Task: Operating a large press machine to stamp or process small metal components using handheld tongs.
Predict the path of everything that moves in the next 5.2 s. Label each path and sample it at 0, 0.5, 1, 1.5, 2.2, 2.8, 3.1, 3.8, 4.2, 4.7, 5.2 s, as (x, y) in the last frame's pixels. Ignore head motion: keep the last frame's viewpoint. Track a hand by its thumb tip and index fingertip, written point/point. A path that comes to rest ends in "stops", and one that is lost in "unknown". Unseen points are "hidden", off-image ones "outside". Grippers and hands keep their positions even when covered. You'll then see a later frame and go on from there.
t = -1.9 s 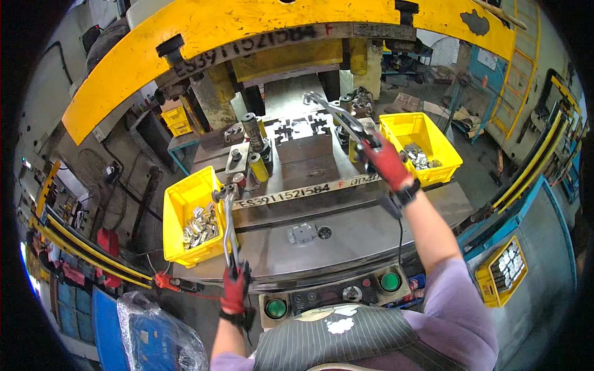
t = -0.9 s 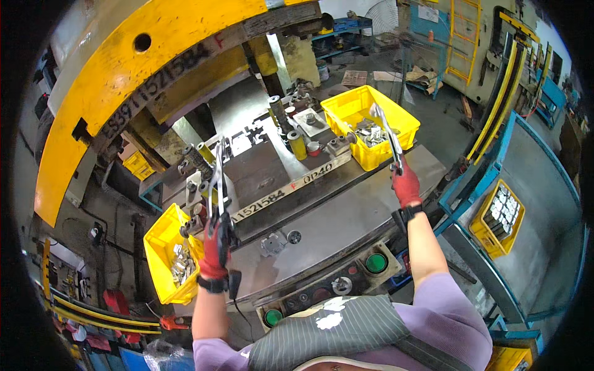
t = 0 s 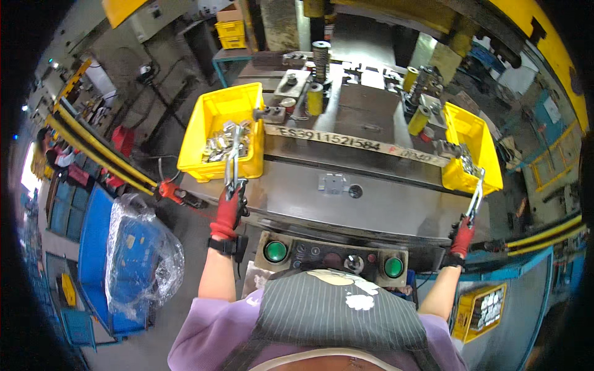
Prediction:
metal locking tongs: (475, 199) (360, 213) (401, 95) (392, 97) (410, 95) (421, 272) hidden hidden hidden (419, 94) (412, 77)
metal locking tongs: (232, 162) (284, 165) (294, 170) (295, 170) (305, 167) (238, 250) (235, 251) (230, 252) (228, 253) (260, 176) (284, 160)
flat metal blank: (332, 183) (335, 183) (373, 67) (370, 75) (383, 75) (383, 75) (383, 75) hidden hidden hidden hidden
small stamped metal bracket: hidden hidden hidden hidden hidden hidden hidden hidden (380, 77) (380, 77) (381, 50)
left hand: (240, 187)/(244, 186) (294, 196)/(290, 195) (301, 201)/(295, 193) (300, 203)/(297, 193) (308, 200)/(304, 190) (252, 253)/(252, 253) (268, 253)/(267, 252) (272, 251)/(270, 249) (234, 254)/(238, 252) (256, 218)/(254, 214) (274, 202)/(270, 196)
right hand: (465, 215)/(462, 216) (370, 246)/(377, 226) (408, 129)/(415, 115) (398, 120)/(402, 117) (416, 111)/(410, 112) (409, 280)/(407, 280) (391, 275)/(394, 274) (394, 280)/(394, 273) (428, 276)/(422, 276) (429, 128)/(436, 115) (423, 111)/(428, 97)

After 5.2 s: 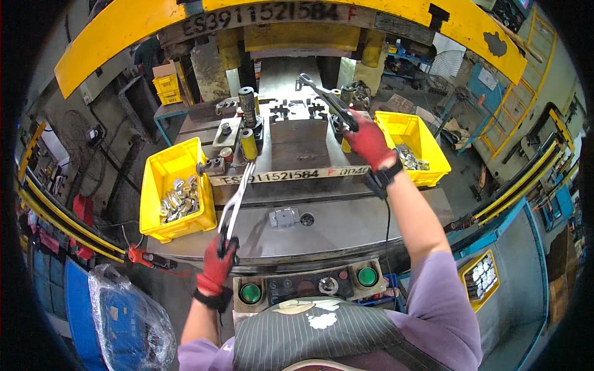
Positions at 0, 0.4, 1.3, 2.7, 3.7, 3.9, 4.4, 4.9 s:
metal locking tongs: (330, 101) (386, 173) (434, 177) (315, 235) (325, 120) (318, 130) (344, 129) (410, 269)
metal locking tongs: (233, 206) (281, 108) (274, 182) (233, 212) (244, 215) (241, 218) (251, 219) (194, 291)
small stamped metal bracket: (301, 83) (368, 124) hidden hidden hidden hidden hidden hidden
small stamped metal bracket: (291, 109) (291, 109) (310, 159) hidden hidden hidden hidden hidden
flat metal blank: hidden hidden (296, 214) (285, 216) (300, 107) (292, 110) (299, 108) (299, 108)
left hand: (234, 246)/(229, 242) (273, 128)/(264, 121) (262, 219)/(254, 208) (248, 240)/(242, 236) (257, 243)/(249, 244) (255, 246)/(246, 247) (261, 250)/(253, 245) (215, 301)/(208, 298)
right hand: (346, 129)/(349, 115) (387, 208)/(390, 197) (427, 198)/(435, 192) (335, 260)/(333, 240) (327, 135)/(334, 135) (324, 127)/(325, 143) (347, 144)/(344, 145) (393, 277)/(393, 279)

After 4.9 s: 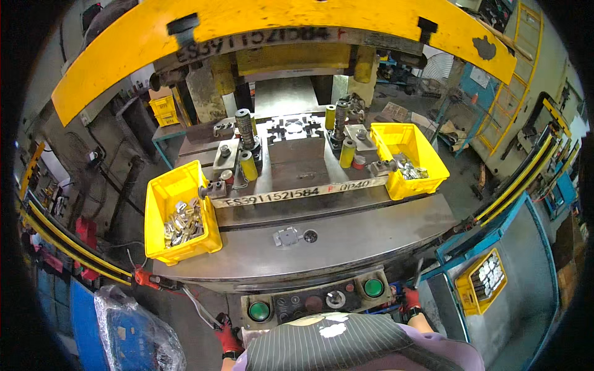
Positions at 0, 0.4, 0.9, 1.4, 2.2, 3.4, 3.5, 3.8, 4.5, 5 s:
metal locking tongs: (417, 275) hidden hidden hidden (337, 127) (454, 225) (453, 221) (436, 186) (433, 190) (440, 180)
metal locking tongs: (203, 311) hidden hidden hidden (224, 278) (279, 115) (282, 113) (284, 186) (169, 242) (229, 228)
small stamped metal bracket: hidden hidden hidden (299, 124) (299, 124) (436, 195) (435, 190) (423, 166) hidden hidden
small stamped metal bracket: hidden hidden hidden (288, 125) (288, 125) (290, 97) (289, 92) (299, 150) hidden hidden
left hand: (224, 320)/(218, 318) (254, 312)/(255, 316) (247, 313)/(244, 316) (251, 318)/(249, 316) (244, 303)/(243, 302) (278, 139)/(273, 141) (279, 139)/(276, 141) (281, 224)/(279, 220) (180, 257)/(176, 259) (244, 248)/(243, 247)
right hand: (400, 286)/(400, 287) (381, 292)/(377, 287) (384, 296)/(376, 287) (391, 292)/(387, 285) (361, 153)/(361, 139) (451, 257)/(456, 245) (451, 252)/(457, 240) (435, 213)/(442, 202) (429, 215)/(433, 209) (434, 207)/(438, 202)

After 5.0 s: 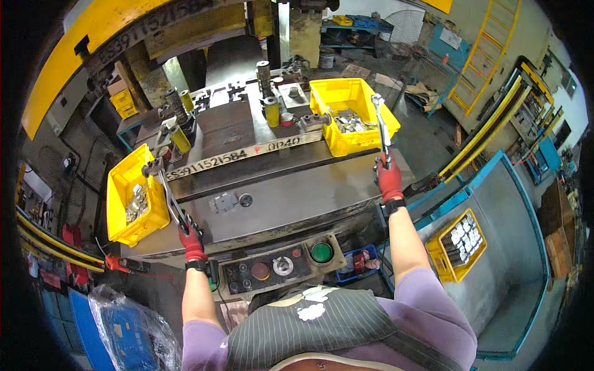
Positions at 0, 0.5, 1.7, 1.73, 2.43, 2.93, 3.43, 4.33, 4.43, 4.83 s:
metal locking tongs: (383, 133) (320, 169) (239, 102) (238, 103) (233, 108) (331, 156) hidden hidden hidden (381, 230)
metal locking tongs: (173, 203) (178, 205) (179, 207) (180, 207) (179, 207) (173, 234) hidden hidden hidden (179, 306)
flat metal blank: hidden (229, 201) (217, 96) (216, 97) (217, 96) (214, 94) (214, 94) hidden hidden hidden
left hand: (188, 221)/(187, 220) (194, 223)/(191, 221) (198, 226)/(196, 227) (199, 226)/(196, 227) (198, 226)/(196, 227) (196, 261)/(187, 255) (210, 303)/(207, 297) (213, 283)/(211, 286) (212, 284)/(210, 287) (192, 303)/(194, 303)
right hand: (380, 162)/(385, 157) (333, 204)/(334, 194) (247, 117)/(253, 110) (248, 118)/(254, 111) (239, 106)/(239, 114) (324, 185)/(320, 183) (345, 261)/(343, 261) (341, 262)/(337, 255) (339, 260)/(336, 254) (362, 253)/(359, 245)

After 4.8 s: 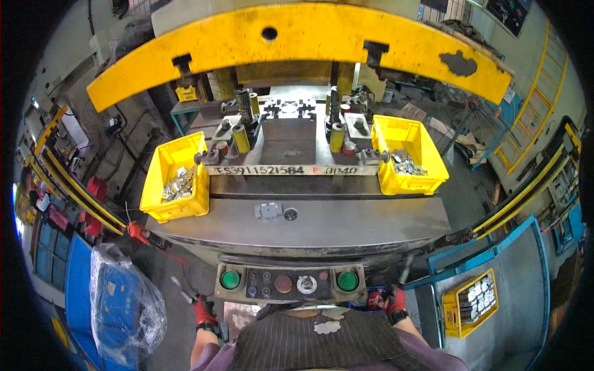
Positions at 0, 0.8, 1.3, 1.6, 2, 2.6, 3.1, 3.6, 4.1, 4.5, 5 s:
metal locking tongs: (406, 271) (314, 102) (356, 159) (417, 226) (439, 185) (428, 171) (424, 181) (426, 175) (374, 202) (290, 228) (312, 134)
metal locking tongs: (187, 293) (214, 218) (252, 107) (257, 103) (247, 114) (135, 210) (154, 202) (161, 208) (155, 201) (211, 199) (223, 205)
small stamped metal bracket: (293, 109) (293, 109) (330, 126) (400, 190) (430, 149) (425, 146) (412, 151) hidden hidden hidden hidden
small stamped metal bracket: (283, 109) (283, 109) (283, 109) (283, 109) (276, 91) (145, 173) (165, 169) hidden hidden hidden hidden
flat metal blank: hidden hidden hidden hidden hidden hidden hidden hidden (265, 210) (264, 210) (279, 107)
left hand: (201, 294)/(203, 296) (217, 251)/(209, 245) (240, 124)/(234, 118) (248, 115)/(245, 110) (235, 141)/(232, 136) (139, 235)/(132, 228) (156, 229)/(152, 223) (168, 233)/(168, 231) (166, 224)/(160, 224) (224, 223)/(222, 219) (233, 232)/(229, 228)
right hand: (382, 289)/(382, 281) (330, 112)/(331, 106) (366, 198)/(371, 187) (414, 260)/(422, 249) (429, 213)/(439, 204) (424, 194)/(420, 194) (424, 201)/(422, 200) (421, 202)/(427, 197) (372, 240)/(378, 227) (312, 256)/(310, 237) (328, 166)/(330, 145)

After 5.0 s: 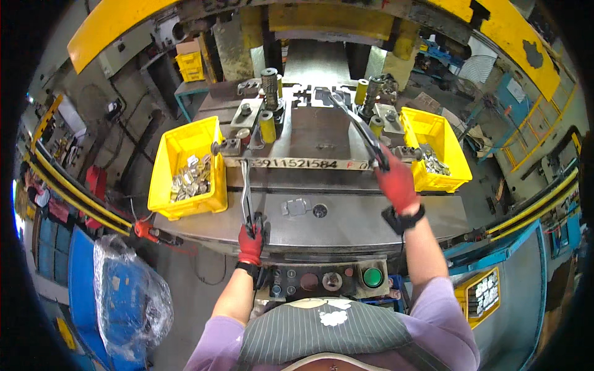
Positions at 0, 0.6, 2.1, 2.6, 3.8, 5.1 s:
metal locking tongs: (362, 130) (345, 111) hidden hidden (411, 185) (448, 237)
metal locking tongs: (247, 197) (251, 195) hidden hidden (234, 229) (298, 93)
small stamped metal bracket: hidden hidden hidden hidden (332, 97) (438, 201)
left hand: (259, 227)/(253, 222) (262, 227)/(258, 220) (239, 293)/(240, 287) (251, 280)/(246, 284) (248, 261)/(240, 257) (300, 103)/(286, 99)
right hand: (377, 166)/(381, 144) (353, 132)/(358, 125) (379, 282)/(379, 287) (375, 280)/(375, 279) (404, 223)/(414, 207) (442, 268)/(450, 258)

